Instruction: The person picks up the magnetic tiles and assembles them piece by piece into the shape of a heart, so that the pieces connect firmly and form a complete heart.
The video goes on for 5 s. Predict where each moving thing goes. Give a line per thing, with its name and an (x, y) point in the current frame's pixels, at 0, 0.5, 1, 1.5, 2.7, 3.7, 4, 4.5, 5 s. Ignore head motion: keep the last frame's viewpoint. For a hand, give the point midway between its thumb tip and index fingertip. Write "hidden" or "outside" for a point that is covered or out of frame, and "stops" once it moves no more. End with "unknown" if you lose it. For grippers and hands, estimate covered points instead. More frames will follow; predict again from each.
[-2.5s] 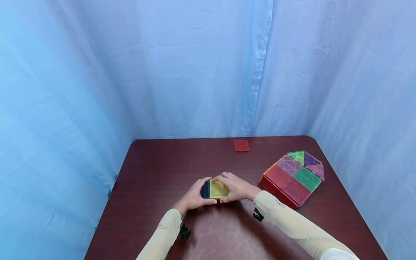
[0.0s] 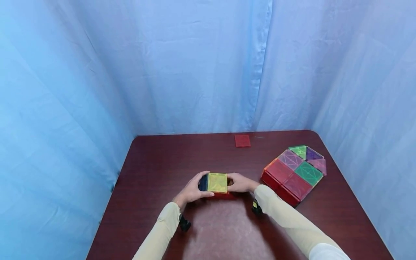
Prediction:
yellow square magnetic tile: (218, 183) (218, 183) (218, 184) (218, 183) (218, 183) (217, 181) (216, 181) (207, 181) (207, 182)
red square magnetic tile: (242, 141) (242, 141) (242, 141) (242, 141) (242, 141) (242, 141) (242, 141) (242, 141) (235, 155)
small trapezoid magnetic tile assembly: (216, 188) (217, 189) (217, 189) (217, 188) (217, 188) (216, 187) (215, 187) (207, 187) (207, 188)
left hand: (215, 181) (216, 181) (215, 182) (215, 182) (215, 182) (214, 180) (212, 181) (204, 182) (205, 181)
right hand: (225, 185) (227, 184) (221, 182) (224, 184) (230, 178) (227, 176) (227, 174) (240, 148) (237, 154)

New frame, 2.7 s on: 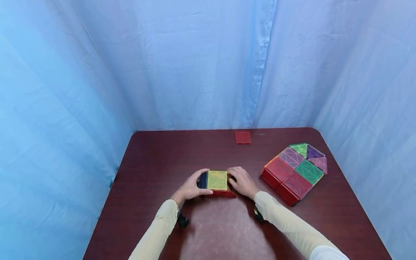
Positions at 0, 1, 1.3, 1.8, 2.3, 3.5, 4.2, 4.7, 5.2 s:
yellow square magnetic tile: (217, 181) (216, 178) (215, 179) (207, 179) (207, 179) (206, 178) (208, 179) (209, 179) (212, 179)
red square magnetic tile: (242, 137) (242, 137) (242, 137) (242, 138) (236, 152) (229, 170) (223, 180) (224, 182) (224, 184)
small trapezoid magnetic tile assembly: (216, 186) (215, 184) (214, 184) (206, 184) (206, 185) (205, 183) (208, 184) (211, 185) (214, 185)
left hand: (215, 179) (213, 177) (211, 178) (204, 179) (204, 178) (204, 178) (207, 178) (214, 179) (224, 182)
right hand: (230, 175) (227, 174) (227, 171) (241, 145) (237, 151) (230, 169) (222, 180) (242, 161) (326, 153)

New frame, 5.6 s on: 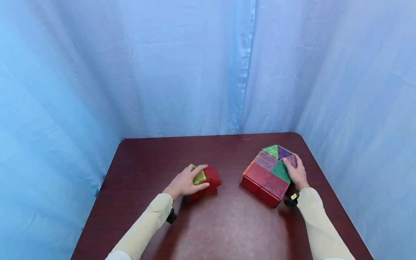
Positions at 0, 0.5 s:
yellow square magnetic tile: (199, 176) (197, 160)
small trapezoid magnetic tile assembly: (203, 182) (206, 169)
large multicolored magnetic tile assembly: (271, 173) (243, 177)
left hand: (211, 174) (208, 157)
right hand: (292, 155) (260, 155)

